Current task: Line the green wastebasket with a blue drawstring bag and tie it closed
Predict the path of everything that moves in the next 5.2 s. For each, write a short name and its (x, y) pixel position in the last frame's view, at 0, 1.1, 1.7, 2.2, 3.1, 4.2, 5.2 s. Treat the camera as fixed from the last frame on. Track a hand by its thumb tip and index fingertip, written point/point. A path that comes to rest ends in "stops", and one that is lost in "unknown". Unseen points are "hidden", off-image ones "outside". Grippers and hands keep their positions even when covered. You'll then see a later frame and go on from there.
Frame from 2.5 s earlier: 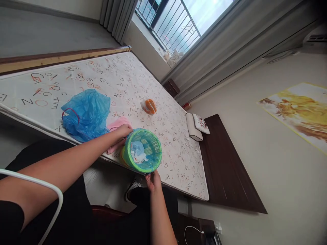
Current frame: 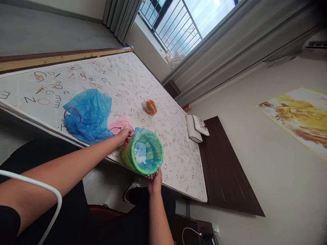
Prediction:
right hand: (159, 166)/(156, 168) (164, 161)/(165, 162) (159, 160)/(161, 160) (167, 158)/(169, 159) (153, 154)/(156, 154) (152, 149)/(151, 145) (185, 144)/(184, 144)

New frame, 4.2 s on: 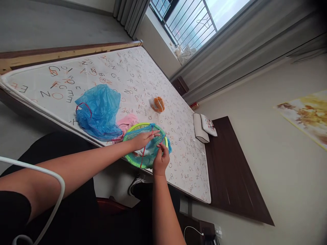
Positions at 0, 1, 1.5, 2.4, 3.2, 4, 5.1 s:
blue drawstring bag with trash: (149, 148) (154, 147) (159, 159) (154, 159) (152, 159) (151, 157) (153, 155)
left hand: (155, 136)/(161, 133) (153, 107)/(156, 110) (187, 136)/(179, 154) (174, 160)/(179, 159) (174, 167)/(170, 168) (174, 169)/(170, 173) unknown
right hand: (160, 148)/(159, 144) (196, 145)/(195, 145) (195, 148)/(194, 146) (198, 145)/(200, 149) (197, 145)/(193, 149) (194, 145)/(189, 150) (171, 162)/(168, 162)

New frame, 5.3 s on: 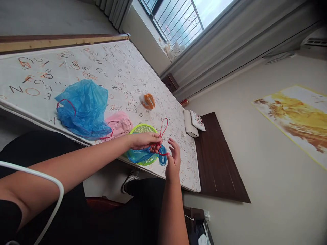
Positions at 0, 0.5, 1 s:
right hand: (166, 153)/(166, 143) (155, 151)/(155, 149) (168, 144)/(163, 142)

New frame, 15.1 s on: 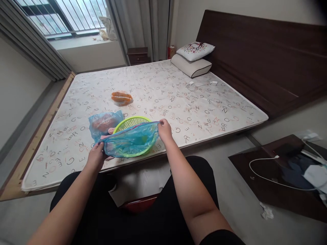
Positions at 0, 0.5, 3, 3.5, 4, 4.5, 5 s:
green plastic wastebasket: (135, 135) (135, 135) hidden (139, 139) (135, 142) (136, 140) (137, 139)
left hand: (108, 143)/(107, 142) (117, 133)/(117, 129) unknown
right hand: (159, 124)/(158, 123) (152, 126)/(150, 123) unknown

